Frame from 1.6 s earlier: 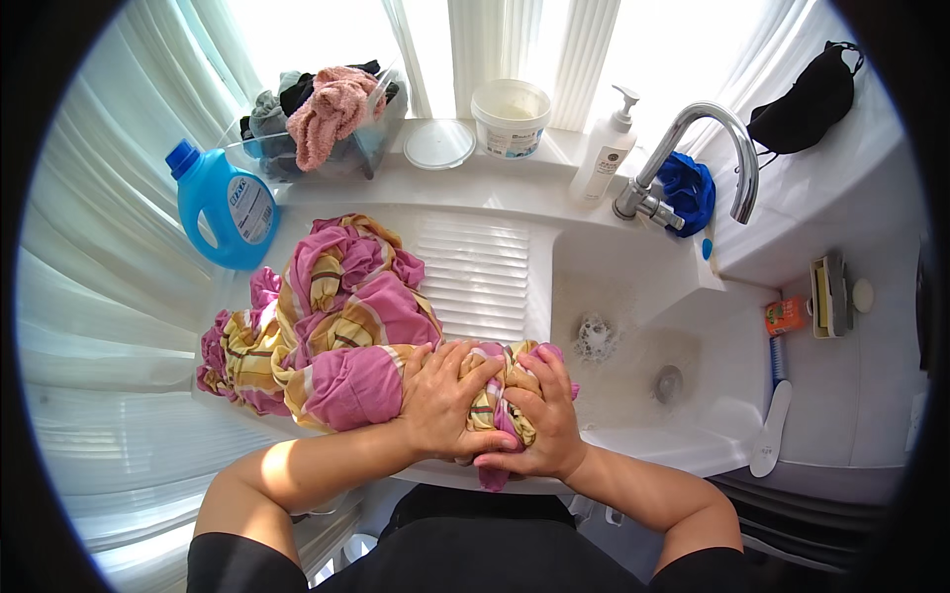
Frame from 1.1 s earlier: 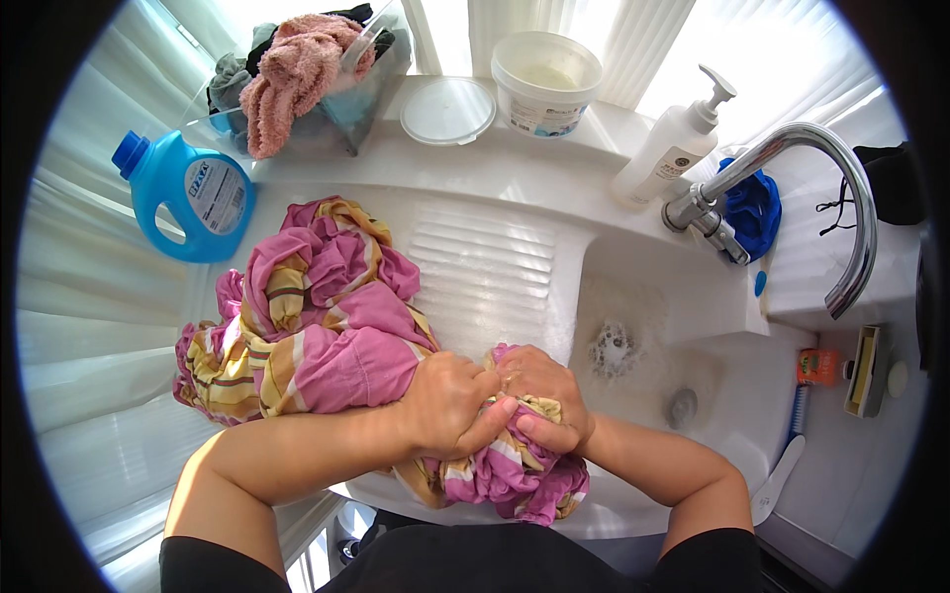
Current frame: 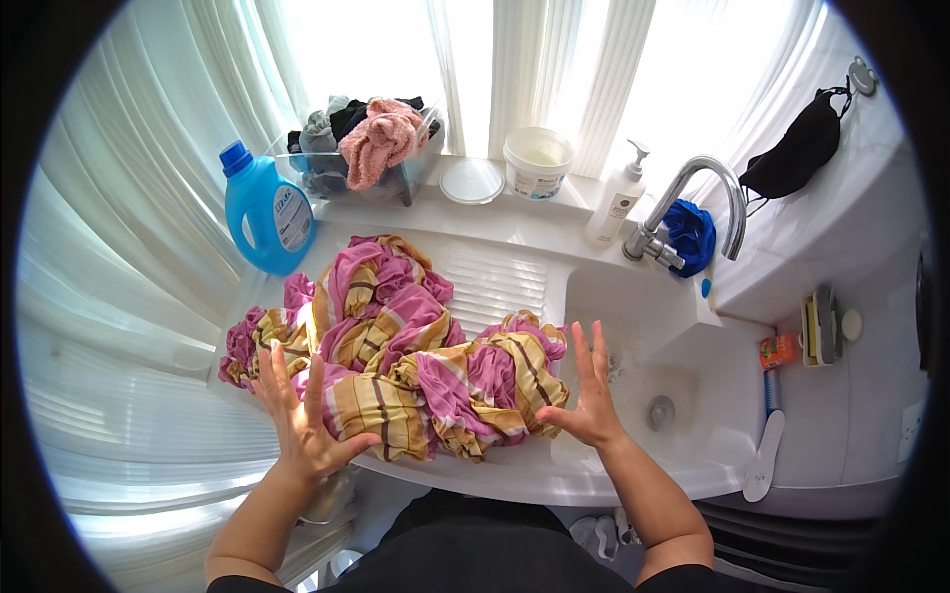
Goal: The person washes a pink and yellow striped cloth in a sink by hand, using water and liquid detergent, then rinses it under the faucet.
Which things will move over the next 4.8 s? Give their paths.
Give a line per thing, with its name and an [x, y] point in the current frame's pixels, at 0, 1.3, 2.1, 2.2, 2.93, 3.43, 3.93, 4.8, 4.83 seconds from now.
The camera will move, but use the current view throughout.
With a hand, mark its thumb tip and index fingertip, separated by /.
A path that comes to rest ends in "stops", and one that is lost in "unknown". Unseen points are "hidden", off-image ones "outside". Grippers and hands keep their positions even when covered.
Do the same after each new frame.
pink and yellow striped cloth: [398, 356] [424, 347] [409, 352] [397, 365] [427, 366] [418, 345] [421, 373] stops
left hand: [379, 436]/[318, 358] [494, 299]/[481, 306] [422, 346]/[427, 307] [408, 399]/[417, 338] [489, 359]/[486, 269] [443, 275]/[442, 233] [488, 309]/[469, 295] [482, 270]/[462, 280] [482, 271]/[461, 277]
right hand: [530, 417]/[570, 331] [507, 340]/[491, 341] [505, 242]/[454, 269] [454, 324]/[428, 308] [558, 342]/[576, 313] [504, 294]/[517, 251] [471, 327]/[482, 313] [469, 293]/[482, 295] [469, 296]/[484, 293]

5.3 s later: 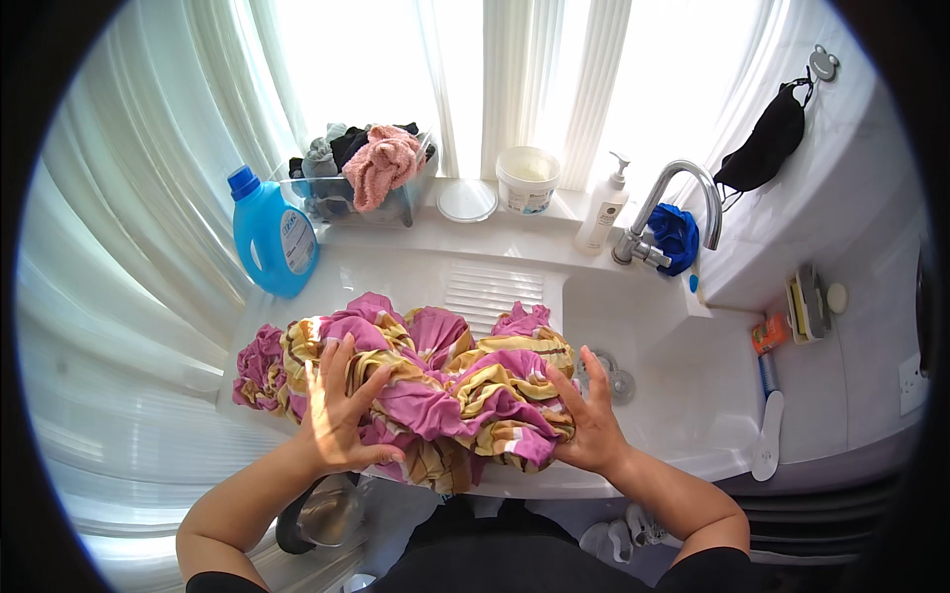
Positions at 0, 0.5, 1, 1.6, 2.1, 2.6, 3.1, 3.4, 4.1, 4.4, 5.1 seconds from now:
pink and yellow striped cloth: [413, 382] [419, 371] [426, 370] [427, 369] [446, 376] stops
left hand: [410, 458]/[394, 374] [481, 351]/[466, 331] [485, 332]/[469, 330] [477, 324]/[460, 320] [653, 352]/[644, 329] [586, 330]/[584, 338] [596, 324]/[609, 331] [589, 339]/[575, 354] [578, 339]/[583, 347] [597, 328]/[609, 336] [625, 324]/[636, 329]
right hand: [531, 443]/[545, 372] [492, 380]/[503, 358] [499, 357]/[496, 341] [511, 361]/[526, 323] [636, 251]/[640, 245] [617, 326]/[603, 336] [610, 325]/[598, 331] [593, 329]/[592, 328] [604, 316]/[597, 324] [612, 333]/[603, 335] [644, 333]/[636, 332]

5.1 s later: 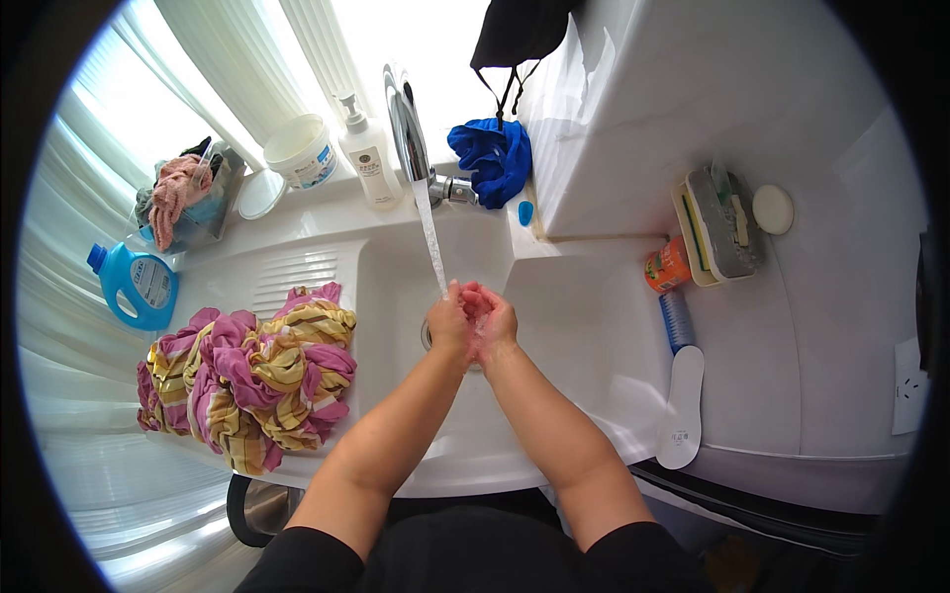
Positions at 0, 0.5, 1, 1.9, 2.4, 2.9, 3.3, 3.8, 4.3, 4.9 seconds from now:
round metal drain stopper: [468, 352] [468, 352] [425, 350] [460, 335] [413, 358] [427, 396] [422, 395] [428, 402] [434, 408] [435, 409]
left hand: [454, 282]/[475, 284] [516, 372]/[512, 333] [438, 376]/[438, 354] [456, 332]/[458, 321] [426, 366]/[408, 348] [440, 419]/[418, 393] [444, 414]/[429, 392] [447, 302]/[458, 309] [424, 410]/[422, 398] [430, 412]/[428, 397]
right hand: [486, 287]/[471, 290] [547, 349]/[573, 319] [522, 368]/[537, 329] [494, 382]/[493, 349] [465, 432]/[439, 412] [439, 405]/[421, 385] [491, 398]/[473, 380] [458, 249]/[469, 234] [470, 219]/[477, 201] [495, 320]/[495, 321]

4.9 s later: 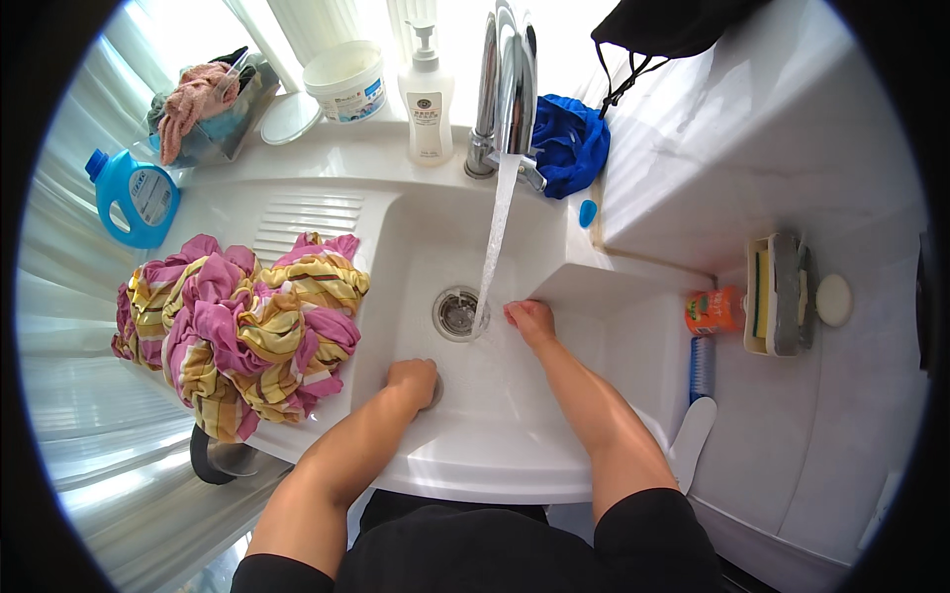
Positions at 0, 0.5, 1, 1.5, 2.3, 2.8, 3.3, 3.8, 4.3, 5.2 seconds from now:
pink and yellow striped cloth: [242, 331] [242, 331] [242, 331] [242, 331] [219, 327] [231, 310] [296, 326] [291, 326] [321, 379] [322, 312]
round metal drain stopper: [430, 390] [452, 353] [463, 313] [462, 313] [455, 316] [455, 316] hidden hidden hidden hidden
left hand: [423, 391]/[424, 373] [448, 361]/[438, 343] [462, 316]/[463, 306] [449, 325]/[450, 305] [307, 307]/[303, 292] [218, 244]/[220, 238] [471, 286]/[463, 242] [321, 382]/[319, 298] [214, 257]/[206, 231] [314, 396]/[340, 368]
right hand: [512, 308]/[511, 309] [490, 340]/[508, 314] [507, 348]/[517, 328] [484, 345]/[471, 312] [390, 272]/[398, 258] [442, 287]/[436, 285] [634, 337]/[637, 325] [403, 366]/[418, 292] [654, 354]/[645, 329] [448, 339]/[452, 333]

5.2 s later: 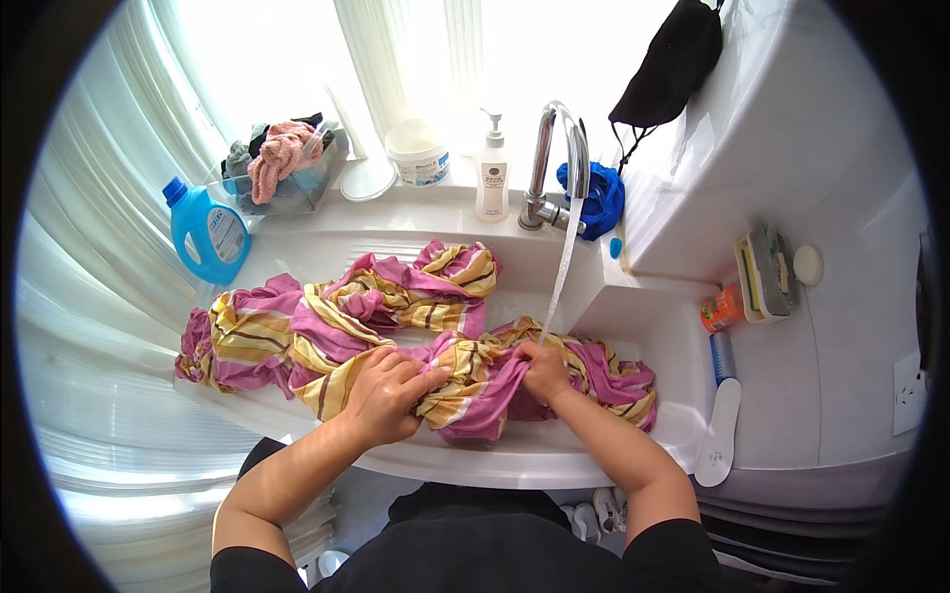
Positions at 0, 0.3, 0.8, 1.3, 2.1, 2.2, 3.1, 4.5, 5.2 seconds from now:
pink and yellow striped cloth: [408, 341] [412, 323] [418, 334] [435, 337] [436, 355] [431, 336] [435, 355] [550, 364] [551, 370]
left hand: [415, 400]/[447, 369] [516, 372]/[544, 325] [344, 353]/[340, 292] [304, 322]/[274, 293] [426, 283]/[409, 273] [364, 231]/[351, 226] [286, 405]/[267, 311] [484, 400]/[487, 389] [511, 366]/[499, 340]
right hand: [514, 362]/[517, 357] [670, 314]/[671, 316] [479, 382]/[486, 318] [646, 345]/[659, 342] [493, 322]/[504, 308] [520, 301]/[527, 297] [480, 415]/[481, 360] [544, 392]/[545, 371] [575, 394]/[581, 344]

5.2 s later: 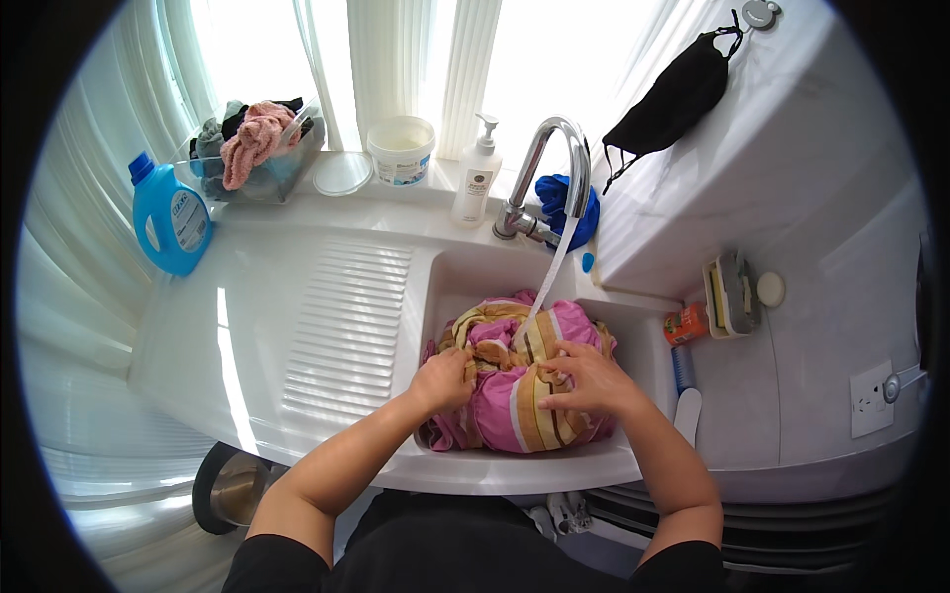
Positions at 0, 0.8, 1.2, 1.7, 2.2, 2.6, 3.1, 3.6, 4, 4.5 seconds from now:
pink and yellow striped cloth: [517, 378] [514, 379] [524, 382] [531, 376] [531, 359] [524, 363] [531, 368] stops
left hand: [480, 374]/[466, 347] [472, 357]/[461, 345] [514, 376]/[491, 367] [469, 323]/[454, 318] [480, 279]/[456, 254] [480, 331]/[443, 320] [495, 326]/[499, 312] [487, 318]/[493, 317] [494, 316]/[498, 310] [509, 306]/[517, 309]
right hand: [547, 403]/[551, 354] [477, 366]/[479, 345] [521, 371]/[531, 345] [583, 336]/[590, 310] [565, 322]/[561, 308] [565, 297]/[572, 279] [602, 356]/[590, 345] [515, 332]/[530, 329] [556, 321]/[572, 312] [531, 327]/[532, 337]

